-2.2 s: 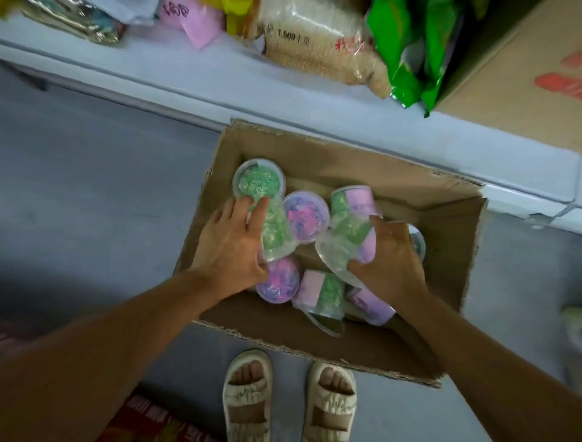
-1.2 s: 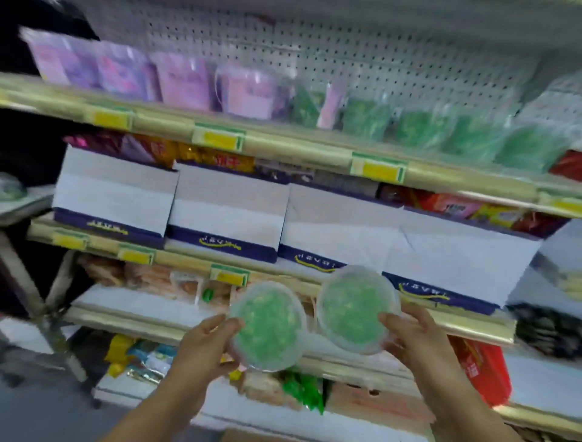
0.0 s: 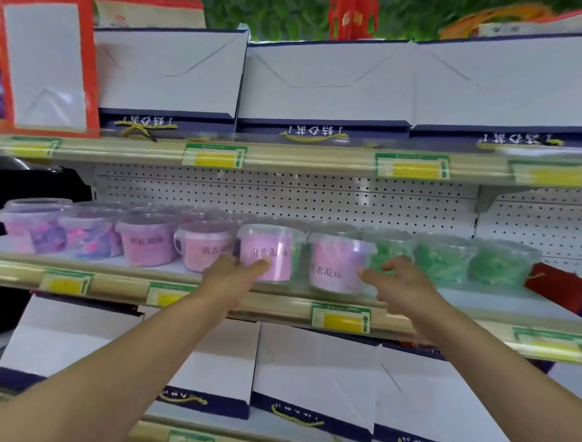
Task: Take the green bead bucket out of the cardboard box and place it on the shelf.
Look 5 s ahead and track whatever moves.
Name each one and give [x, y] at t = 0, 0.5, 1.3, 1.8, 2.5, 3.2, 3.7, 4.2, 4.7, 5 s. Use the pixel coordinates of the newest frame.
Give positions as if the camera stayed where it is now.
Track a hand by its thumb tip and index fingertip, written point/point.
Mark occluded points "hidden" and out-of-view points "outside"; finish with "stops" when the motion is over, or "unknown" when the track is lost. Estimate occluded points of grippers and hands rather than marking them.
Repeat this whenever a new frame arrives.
left hand: [271, 253]/[251, 261] [252, 262]/[252, 232] outside outside outside outside outside outside outside outside
right hand: [358, 269]/[380, 264] [343, 266]/[356, 238] outside outside outside outside outside outside outside outside

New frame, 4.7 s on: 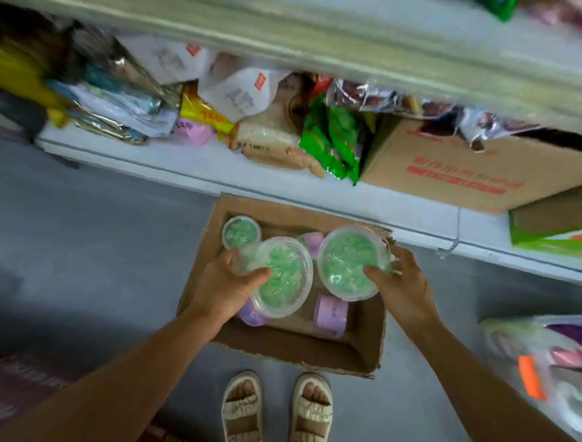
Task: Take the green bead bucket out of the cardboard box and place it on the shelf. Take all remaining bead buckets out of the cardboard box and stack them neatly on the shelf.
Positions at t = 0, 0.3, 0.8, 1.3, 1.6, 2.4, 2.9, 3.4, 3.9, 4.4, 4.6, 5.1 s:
green bead bucket: [276, 275] [245, 205] hidden hidden hidden hidden hidden hidden hidden hidden hidden hidden
green bead bucket: [353, 262] [502, 166] hidden hidden hidden hidden hidden hidden hidden hidden hidden hidden
left hand: [277, 266]/[255, 258] [218, 174]/[198, 173] unknown
right hand: [364, 262]/[383, 243] [495, 179]/[511, 149] unknown

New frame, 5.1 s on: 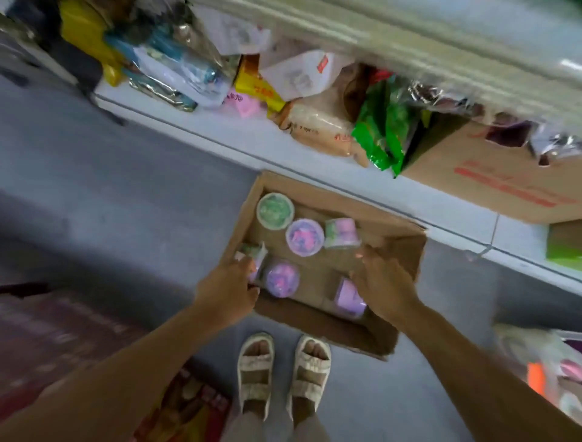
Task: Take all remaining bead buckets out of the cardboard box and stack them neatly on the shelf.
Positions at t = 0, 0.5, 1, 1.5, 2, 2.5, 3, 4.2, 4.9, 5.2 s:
pink and purple bead bucket: [282, 279] [282, 279] [289, 276] [306, 260] [276, 252] [268, 242] [262, 232] hidden hidden hidden
pink and purple bead bucket: [305, 237] [305, 237] [305, 237] [305, 237] [305, 237] [305, 236] [318, 222] hidden hidden hidden
left hand: [257, 283]/[255, 266] [289, 289]/[284, 257] [294, 294]/[280, 260] [311, 285]/[297, 257] [270, 252]/[267, 255] [262, 243]/[259, 243] [255, 232]/[256, 235] unknown
right hand: [351, 262]/[355, 253] [316, 263]/[323, 246] [320, 277]/[324, 265] [323, 264]/[323, 266] [314, 250]/[321, 248] [308, 243]/[309, 247] [332, 228]/[334, 241] unknown

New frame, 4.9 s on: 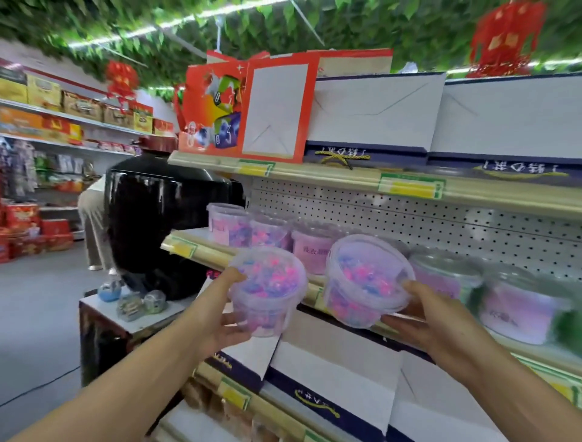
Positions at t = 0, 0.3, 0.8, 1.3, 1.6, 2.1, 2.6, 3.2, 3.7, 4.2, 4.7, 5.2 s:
pink and purple bead bucket: [266, 289] [262, 225] [265, 207] [270, 204] stops
pink and purple bead bucket: [366, 280] [334, 225] [322, 218] stops
left hand: [251, 280]/[250, 293] [250, 210]/[247, 227] [262, 198]/[261, 212] [263, 214]/[256, 199] [261, 238]/[260, 207] [309, 354]/[313, 338] outside outside outside outside outside outside
right hand: [397, 283]/[380, 292] [351, 225]/[341, 230] [334, 206]/[330, 212] [314, 221]/[335, 199] [320, 246]/[332, 209] [337, 377]/[336, 348] outside outside outside outside outside outside

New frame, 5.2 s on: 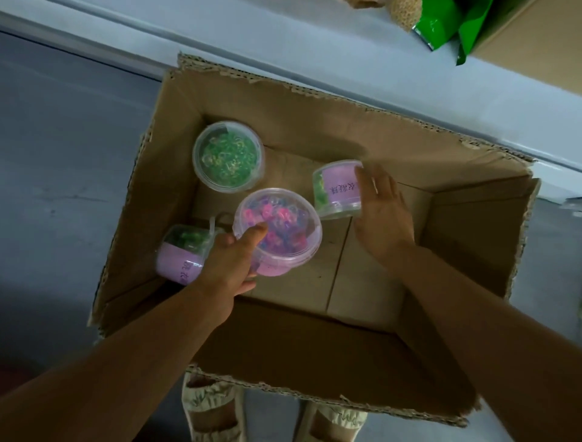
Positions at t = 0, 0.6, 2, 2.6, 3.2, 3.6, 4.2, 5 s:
green bead bucket: [340, 189] [365, 223] hidden hidden hidden hidden hidden hidden
right hand: [360, 219]/[362, 163] [371, 219]/[391, 193] unknown

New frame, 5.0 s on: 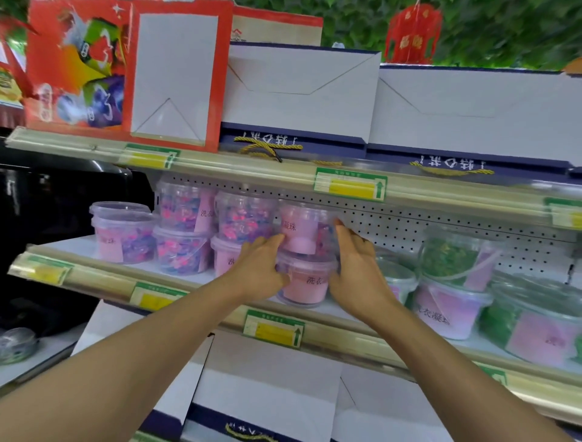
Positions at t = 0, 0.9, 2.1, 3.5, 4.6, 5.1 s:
left hand: [288, 275]/[282, 231] outside outside outside outside outside
right hand: [335, 269]/[335, 216] outside outside outside outside outside

